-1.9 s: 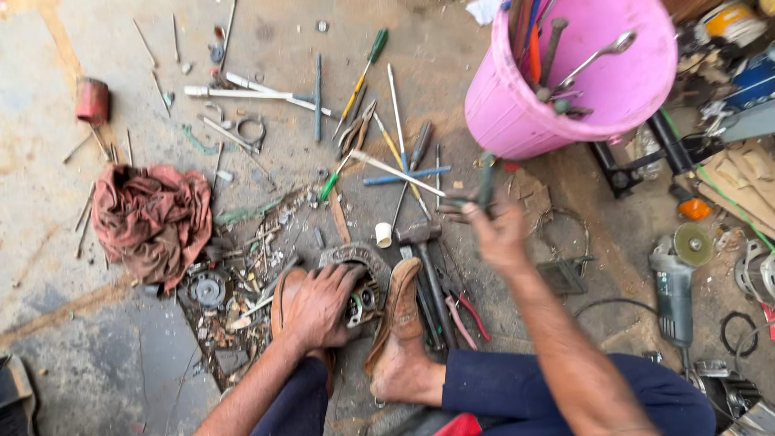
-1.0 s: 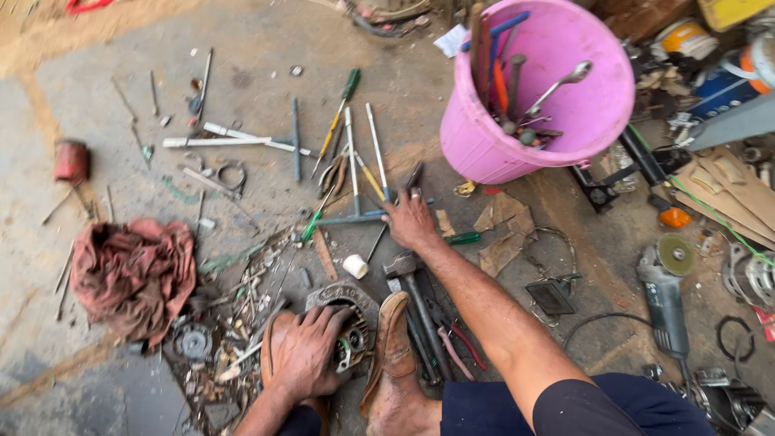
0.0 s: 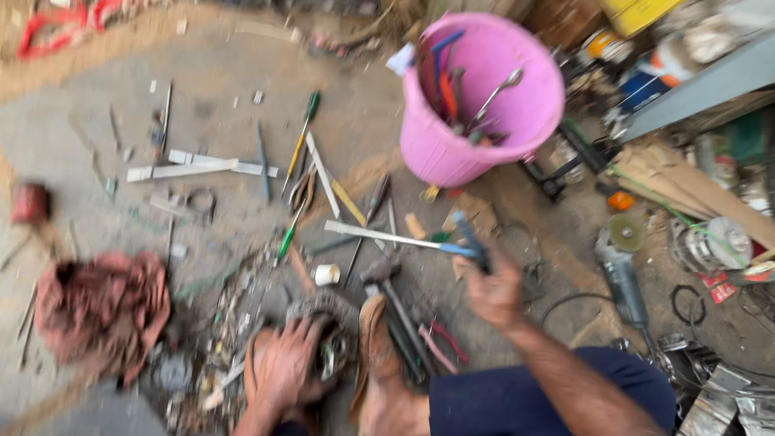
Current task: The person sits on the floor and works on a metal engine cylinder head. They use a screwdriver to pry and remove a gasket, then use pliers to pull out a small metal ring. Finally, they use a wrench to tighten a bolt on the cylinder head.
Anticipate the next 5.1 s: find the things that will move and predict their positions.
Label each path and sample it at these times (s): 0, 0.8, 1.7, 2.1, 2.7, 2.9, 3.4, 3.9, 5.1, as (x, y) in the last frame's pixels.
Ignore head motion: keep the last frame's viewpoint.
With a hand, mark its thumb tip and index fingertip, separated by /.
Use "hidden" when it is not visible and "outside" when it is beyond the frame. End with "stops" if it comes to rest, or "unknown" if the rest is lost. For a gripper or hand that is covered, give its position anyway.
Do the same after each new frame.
metal engine cylinder head: (329, 354) (311, 356) (314, 350) (315, 350) (329, 347) (330, 331) (322, 323) (331, 333) (331, 333)
pink tool bucket: (481, 101) (481, 101) (481, 101) (481, 101) (481, 101) (481, 101) (483, 91) (463, 119) (433, 165)
light blue T-handle socket wrench: (430, 245) (402, 325) (327, 345) (374, 324) (350, 194) (327, 159) stops
left hand: (324, 381)/(324, 314) (330, 381)/(332, 333) (330, 374)/(319, 317) (329, 377)/(316, 315) (318, 351)/(315, 299) (314, 329)/(314, 292) (306, 318)/(308, 300) (317, 313)/(310, 249) (377, 190)/(351, 142)
right hand: (463, 259)/(463, 243) (441, 318)/(442, 294) (354, 326)/(337, 309) (406, 317)/(394, 298) (354, 207)/(357, 202) (335, 195)/(332, 167) (462, 149)/(494, 123) (464, 220)/(468, 200) (463, 256)/(458, 241)

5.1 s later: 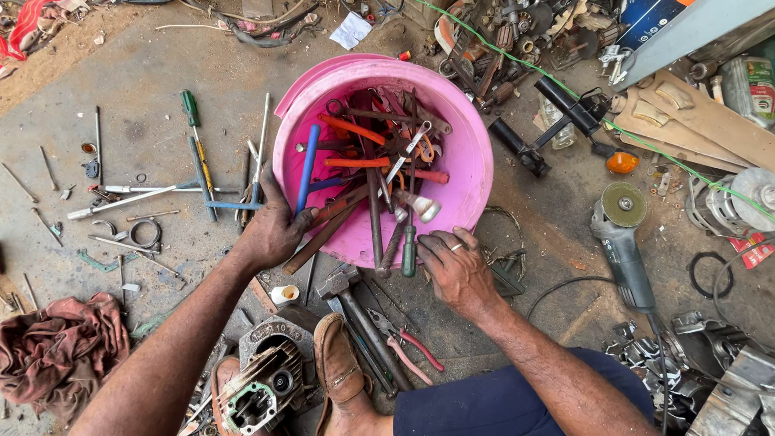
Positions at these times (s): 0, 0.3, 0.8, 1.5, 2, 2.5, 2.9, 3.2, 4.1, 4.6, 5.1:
pink tool bucket: (383, 162) (382, 162) (380, 161) (385, 161) (386, 163) (396, 158) (396, 154) (402, 146) (415, 161) (406, 152) (388, 103)
silver offset ring spanner: hidden hidden hidden hidden hidden hidden hidden hidden hidden (393, 122) (433, 268)
left hand: (310, 210)/(269, 161) (311, 209)/(269, 159) (310, 207)/(268, 157) (311, 205)/(267, 155) (312, 205)/(273, 155) (326, 206)/(270, 151) (324, 202)/(282, 150) (337, 191)/(290, 133) (366, 194)/(313, 132) (346, 186)/(302, 123) (324, 127)/(297, 88)
right hand: (430, 263)/(421, 247) (431, 267)/(421, 249) (431, 267)/(419, 248) (434, 269)/(421, 250) (403, 194)/(381, 180) (346, 202)/(334, 173) (354, 197)/(349, 185) (372, 171)/(356, 163) (385, 164)/(372, 128) (386, 115)/(389, 111) (507, 270)/(496, 260)

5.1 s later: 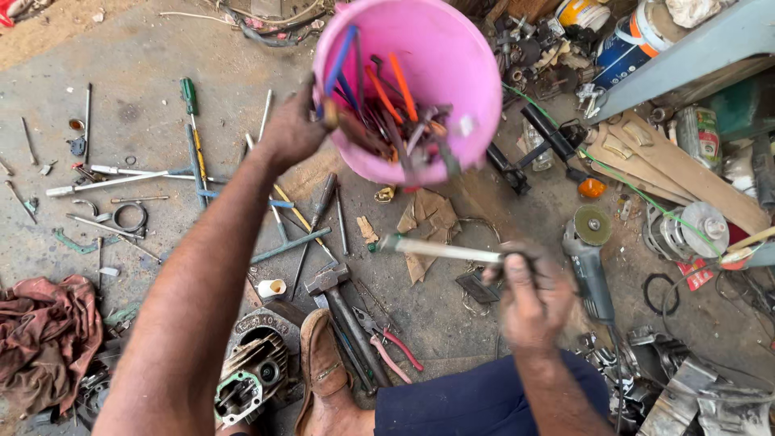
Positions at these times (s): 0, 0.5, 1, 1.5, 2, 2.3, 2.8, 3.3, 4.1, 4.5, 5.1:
metal engine cylinder head: (252, 378) (252, 378) (252, 378) (252, 378) (268, 382) (270, 381) (273, 379) (279, 377) (279, 383) (266, 392) (281, 354)
pink tool bucket: (408, 92) (400, 117) (400, 117) (400, 117) (400, 117) (400, 117) (400, 117) (400, 117) hidden hidden hidden
silver offset ring spanner: (446, 251) (379, 284) (318, 332) (304, 402) (344, 405) (333, 417) (329, 420) (324, 417) (314, 411) (306, 389) (342, 372)
left hand: (342, 108)/(316, 66) (306, 335)/(309, 293) (245, 379)/(256, 356) (255, 425)/(262, 408) (290, 420)/(253, 349) (287, 411)/(255, 348) (285, 411)/(258, 349) (284, 409)/(264, 350) (289, 416)/(264, 351) (286, 427)/(235, 370) (307, 374)/(280, 301)
right hand: (514, 255)/(504, 246) (445, 262)/(435, 259) (381, 295)/(369, 296) (336, 403)/(329, 401) (344, 402)/(340, 414) (329, 408)/(327, 419) (322, 407)/(319, 420) (315, 410)/(307, 377) (316, 418)/(302, 372) (334, 417)/(302, 378) (347, 387)/(342, 356)

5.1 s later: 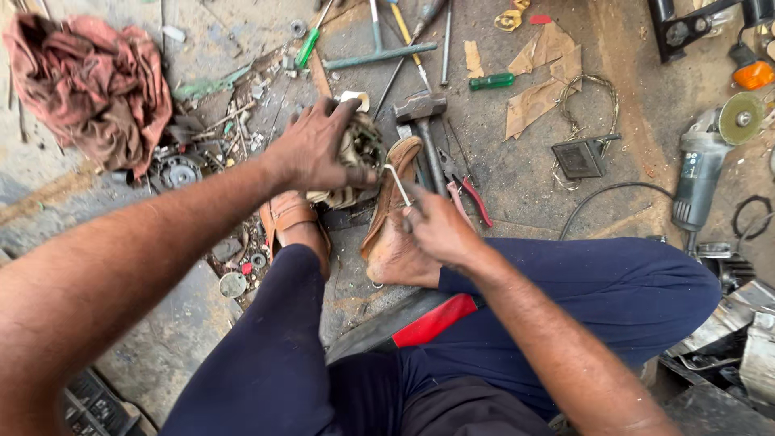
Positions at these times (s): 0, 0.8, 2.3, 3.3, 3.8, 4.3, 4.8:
metal engine cylinder head: (351, 157) (354, 135) (314, 158) (319, 155) (320, 160) (317, 158) (312, 159)
silver offset ring spanner: (403, 196) (392, 176) (413, 136) (329, 222) (388, 168) (417, 155) (356, 169)
left hand: (375, 185)/(356, 100) (368, 147)/(351, 95) (298, 197)/(287, 124) (307, 195)/(295, 119) (306, 199)/(298, 121) stops
right hand: (408, 211)/(403, 182) (394, 221)/(399, 176) (437, 163)/(437, 153) (327, 230)/(319, 237) (414, 165)/(412, 165) (394, 190)/(390, 178) (340, 176)/(348, 167)

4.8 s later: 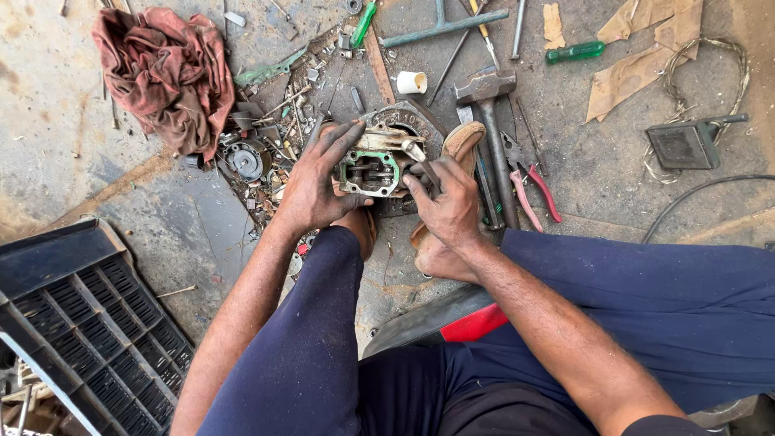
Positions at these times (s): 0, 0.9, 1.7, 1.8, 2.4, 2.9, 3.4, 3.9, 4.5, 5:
silver offset ring spanner: (426, 172) (432, 163) (427, 154) (428, 152) (454, 133) (438, 139) (419, 162) (435, 161) (440, 200) (435, 178)
right hand: (408, 179)/(417, 170) (415, 175)/(426, 166) (410, 171)/(431, 163) (413, 174)/(433, 164) (422, 163)/(450, 158) (412, 174)/(444, 163) (409, 182)/(418, 170) (426, 178)/(431, 166) (453, 215)/(447, 206) (458, 200)/(464, 197)

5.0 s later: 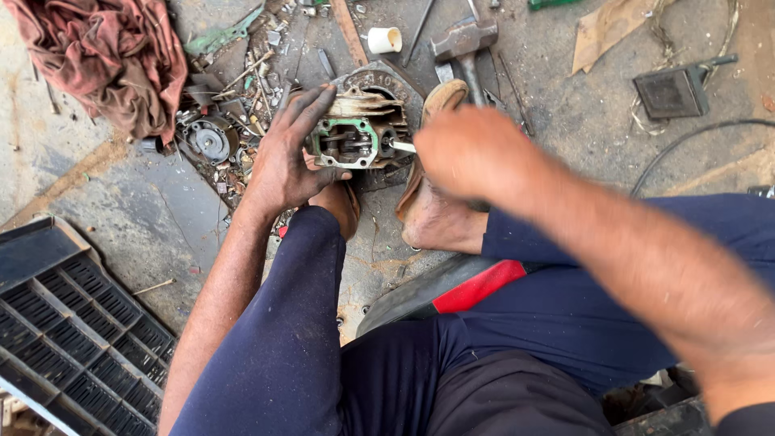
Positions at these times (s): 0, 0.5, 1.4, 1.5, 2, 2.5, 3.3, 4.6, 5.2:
metal engine cylinder head: (357, 134) (356, 134) (351, 135) (349, 135) (350, 134) (347, 133) (350, 139) (357, 131) (339, 140)
silver offset ring spanner: (418, 149) (435, 164) (492, 56) (476, 40) (414, 59) stops
yellow-sleeved screwdriver shaft: outside outside outside outside outside outside outside (502, 72) (196, 139)
left hand: (345, 180)/(329, 86) (341, 175)/(326, 87) (343, 175)/(322, 89) (342, 178)/(322, 89) (340, 173)/(322, 84) (340, 175)/(317, 84) (341, 185)/(317, 92) (365, 192)/(326, 91) (246, 147)/(250, 124)
right hand: (442, 170)/(449, 167) (446, 165)/(441, 172) (499, 85)/(495, 56) (483, 69)/(477, 36) (525, 70)/(512, 59) (537, 145)/(527, 140) (469, 3)/outside (478, 184)/(461, 186) (565, 24)/outside

